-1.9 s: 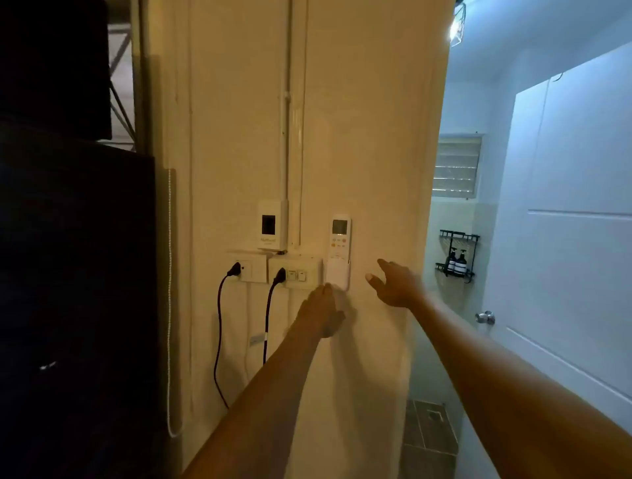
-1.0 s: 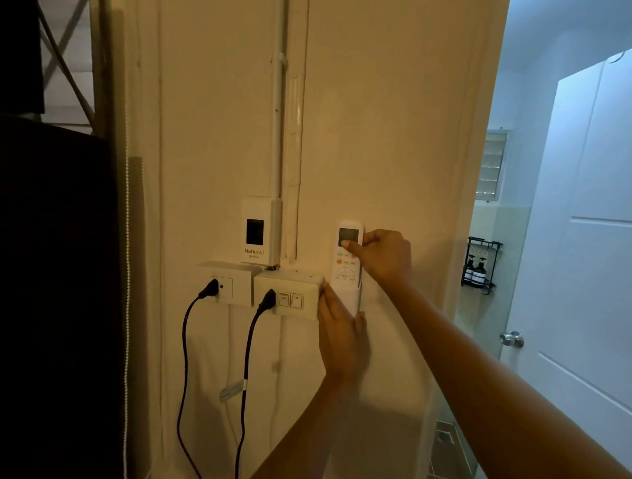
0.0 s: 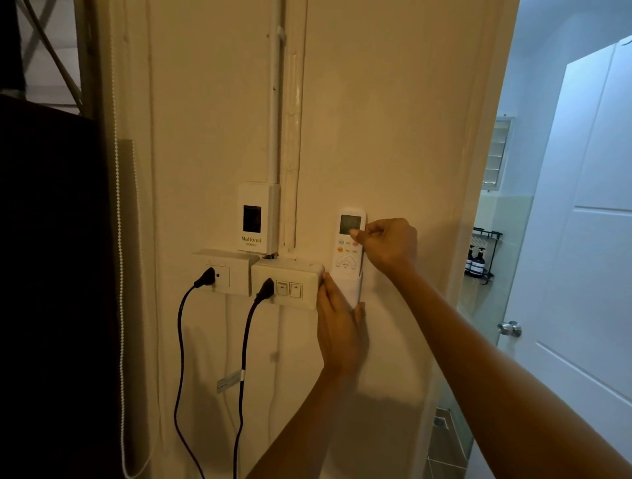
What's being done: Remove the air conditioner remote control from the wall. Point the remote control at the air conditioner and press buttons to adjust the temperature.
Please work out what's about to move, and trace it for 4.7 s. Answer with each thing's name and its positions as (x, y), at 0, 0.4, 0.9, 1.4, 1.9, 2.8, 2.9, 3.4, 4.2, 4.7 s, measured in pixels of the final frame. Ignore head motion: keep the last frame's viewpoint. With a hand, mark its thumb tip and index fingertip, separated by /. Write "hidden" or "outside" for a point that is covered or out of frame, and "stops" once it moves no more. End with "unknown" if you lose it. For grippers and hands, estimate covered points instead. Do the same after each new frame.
white AUX air conditioner remote: (349, 257) (350, 243) (351, 229) (367, 234) (351, 268) (316, 344) (302, 353) hidden hidden hidden
left hand: (362, 301)/(325, 272) (363, 301)/(325, 272) (364, 302)/(324, 271) (347, 296)/(329, 269) (337, 269)/(346, 269) (295, 334)/(309, 326) (280, 343)/(297, 338) unknown
right hand: (351, 229)/(358, 238) (354, 217)/(359, 224) (354, 201)/(363, 215) (368, 203)/(379, 211) (352, 231)/(356, 239) (340, 307)/(326, 308) (328, 327)/(310, 321) outside unknown

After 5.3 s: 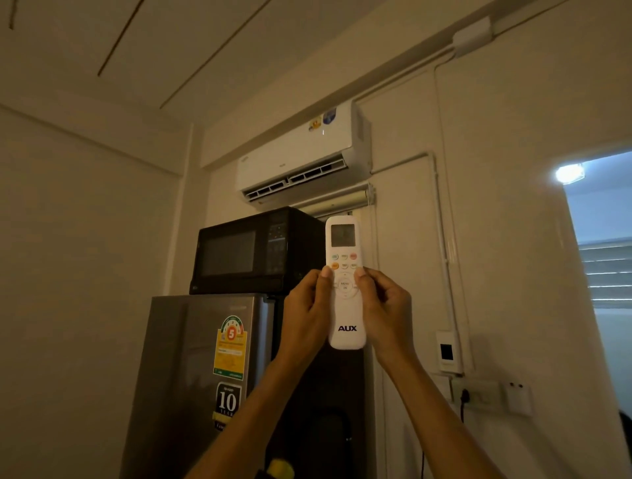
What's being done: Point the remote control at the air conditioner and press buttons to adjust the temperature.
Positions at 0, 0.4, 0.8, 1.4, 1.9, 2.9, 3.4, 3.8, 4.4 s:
white AUX air conditioner remote: (346, 281) (343, 284) (339, 288) (337, 296) (340, 298) (342, 296) (341, 299) stops
left hand: (327, 272)/(338, 278) (327, 275)/(336, 282) (323, 277)/(332, 282) (321, 285)/(329, 292) (324, 285)/(332, 293) (326, 285)/(338, 293) (325, 288)/(335, 292) stops
right hand: (359, 274)/(357, 266) (357, 276)/(353, 269) (352, 278)/(349, 273) (345, 278)/(341, 284) (346, 280)/(342, 284) (350, 280)/(346, 281) (348, 282)/(345, 283) stops

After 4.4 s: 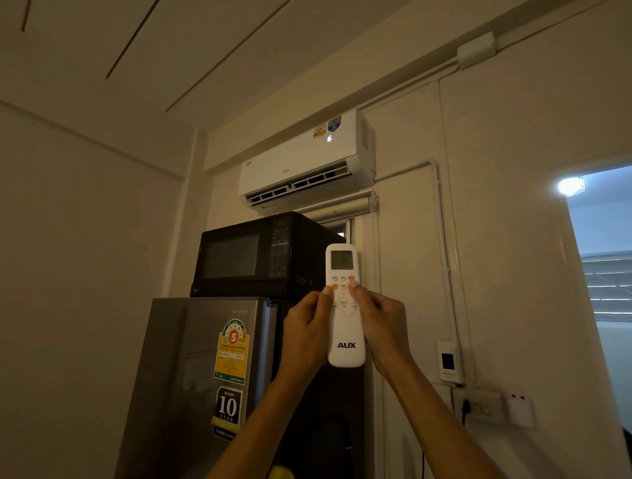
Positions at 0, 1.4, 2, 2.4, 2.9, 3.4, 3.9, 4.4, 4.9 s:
white AUX air conditioner remote: (345, 303) (337, 298) (338, 299) (337, 299) (335, 299) (337, 300) (337, 298) (340, 298) (340, 290)
left hand: (329, 292)/(339, 296) (322, 284)/(332, 290) (321, 285)/(332, 291) (322, 285)/(331, 289) (320, 287)/(331, 290) (321, 286)/(333, 289) (322, 286)/(334, 289) (325, 285)/(336, 287) (325, 276)/(337, 280)
right hand: (352, 286)/(348, 289) (345, 282)/(342, 283) (345, 283)/(341, 285) (345, 282)/(340, 285) (342, 282)/(340, 285) (344, 283)/(342, 285) (345, 281)/(342, 284) (347, 280)/(344, 284) (348, 272)/(346, 276)

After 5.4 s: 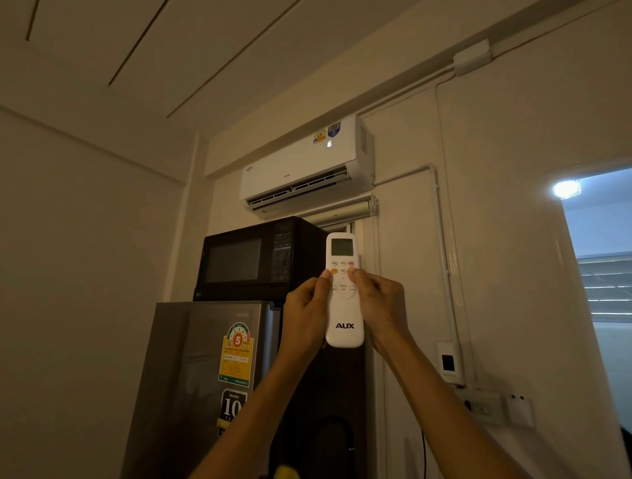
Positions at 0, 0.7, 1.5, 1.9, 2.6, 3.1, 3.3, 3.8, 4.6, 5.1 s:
white AUX air conditioner remote: (344, 288) (345, 289) (341, 288) (341, 293) (339, 322) (344, 323) (344, 322) (344, 322) (344, 319) (344, 317)
left hand: (328, 275)/(340, 280) (330, 276)/(341, 280) (325, 274)/(337, 280) (326, 280)/(338, 284) (323, 310)/(333, 313) (329, 310)/(340, 313) (328, 309)/(339, 312) (328, 308)/(339, 311) (328, 306)/(338, 307) (329, 303)/(339, 306)
right hand: (351, 270)/(349, 275) (353, 271)/(350, 275) (348, 269)/(346, 276) (348, 276)/(345, 279) (347, 303)/(345, 306) (353, 303)/(348, 306) (352, 303)/(348, 306) (351, 302)/(348, 306) stops

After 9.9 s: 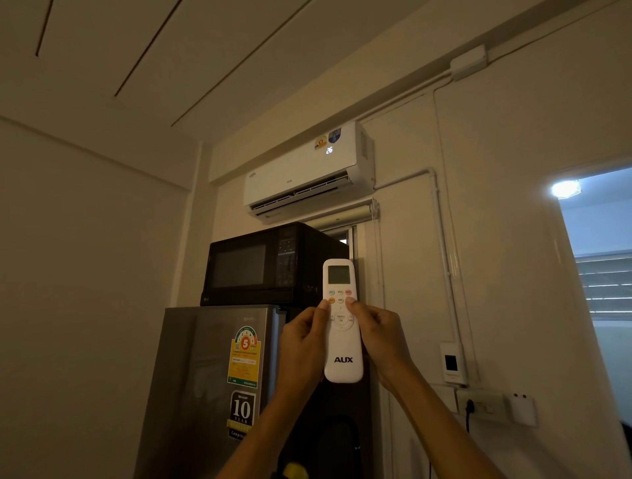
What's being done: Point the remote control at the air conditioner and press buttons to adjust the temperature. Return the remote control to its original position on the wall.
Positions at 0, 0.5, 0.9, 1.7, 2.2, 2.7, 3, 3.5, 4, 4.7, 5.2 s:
white AUX air conditioner remote: (342, 319) (343, 321) (340, 322) (347, 350) (388, 426) (481, 448) (531, 438) (541, 418) (541, 400) (531, 367) (517, 366)
left hand: (327, 306)/(336, 308) (329, 308)/(338, 309) (326, 310)/(336, 311) (333, 340)/(343, 342) (373, 415)/(383, 420) (468, 436)/(477, 441) (516, 427)/(527, 434) (528, 410)/(533, 413) (518, 401)/(523, 405) (539, 416)/(506, 400) (541, 417)/(506, 400)
right hand: (347, 301)/(344, 306) (349, 302)/(346, 308) (348, 304)/(342, 307) (353, 333)/(349, 335) (394, 410)/(387, 410) (487, 432)/(476, 434) (533, 423)/(524, 426) (543, 407)/(538, 412) (544, 391)/(539, 393) (533, 362)/(533, 367) (518, 364)/(521, 367)

